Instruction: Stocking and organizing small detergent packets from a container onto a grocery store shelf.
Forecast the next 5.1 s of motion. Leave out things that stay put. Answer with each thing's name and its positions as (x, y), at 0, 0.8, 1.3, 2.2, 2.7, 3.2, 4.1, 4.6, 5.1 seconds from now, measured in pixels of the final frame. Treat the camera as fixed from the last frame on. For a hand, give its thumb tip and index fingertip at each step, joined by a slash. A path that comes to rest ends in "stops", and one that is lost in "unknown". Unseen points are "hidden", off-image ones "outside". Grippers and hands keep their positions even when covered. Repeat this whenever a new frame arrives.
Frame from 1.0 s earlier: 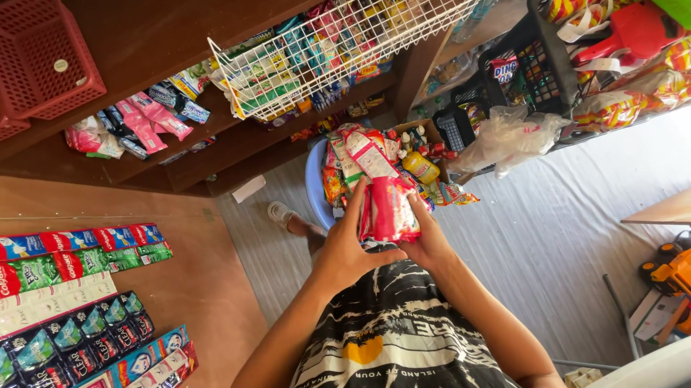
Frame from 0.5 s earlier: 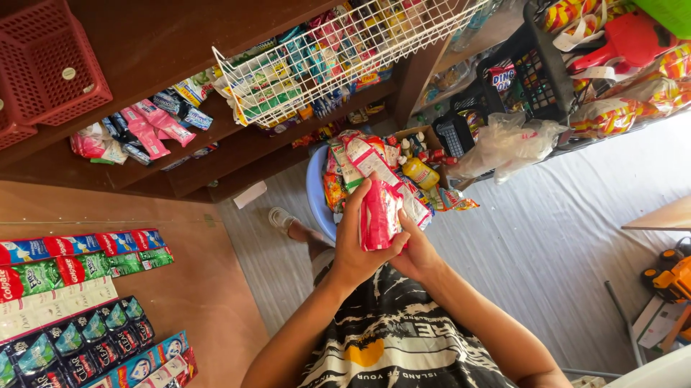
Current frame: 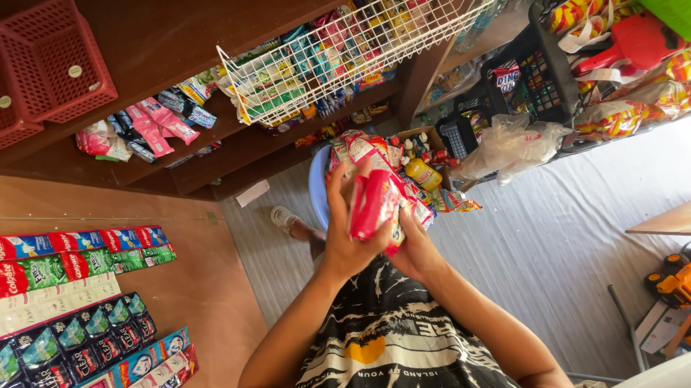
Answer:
folded bundle of pink Surf detergent packets: (375, 206) (366, 181) (352, 137) outside outside outside outside outside hidden
left hand: (392, 219)/(352, 165) (358, 181)/(348, 162) (354, 131)/(332, 110) outside outside outside (351, 87)/(352, 90) (357, 154)/(360, 149) (388, 207)/(386, 196)
right hand: (405, 209)/(381, 199) (378, 177)/(392, 155) (378, 136)/(378, 129) (349, 100)/(356, 88) (336, 103)/(343, 92) (330, 105)/(337, 93) (366, 167)/(356, 171) (380, 196)/(377, 198) (411, 210)/(419, 192)

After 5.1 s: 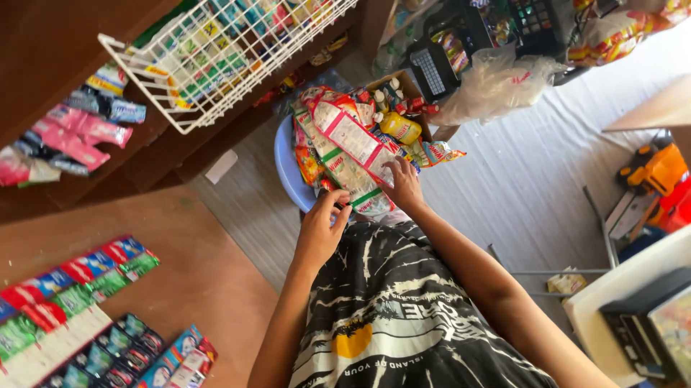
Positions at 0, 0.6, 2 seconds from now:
strip of pink and white Surf detergent sachets: (354, 138) (350, 152) (385, 197)
left hand: (350, 208)/(346, 193) (355, 234)/(347, 220) (362, 221)/(349, 204)
right hand: (380, 184)/(386, 163) (375, 178)/(380, 157) (393, 154)/(381, 150)

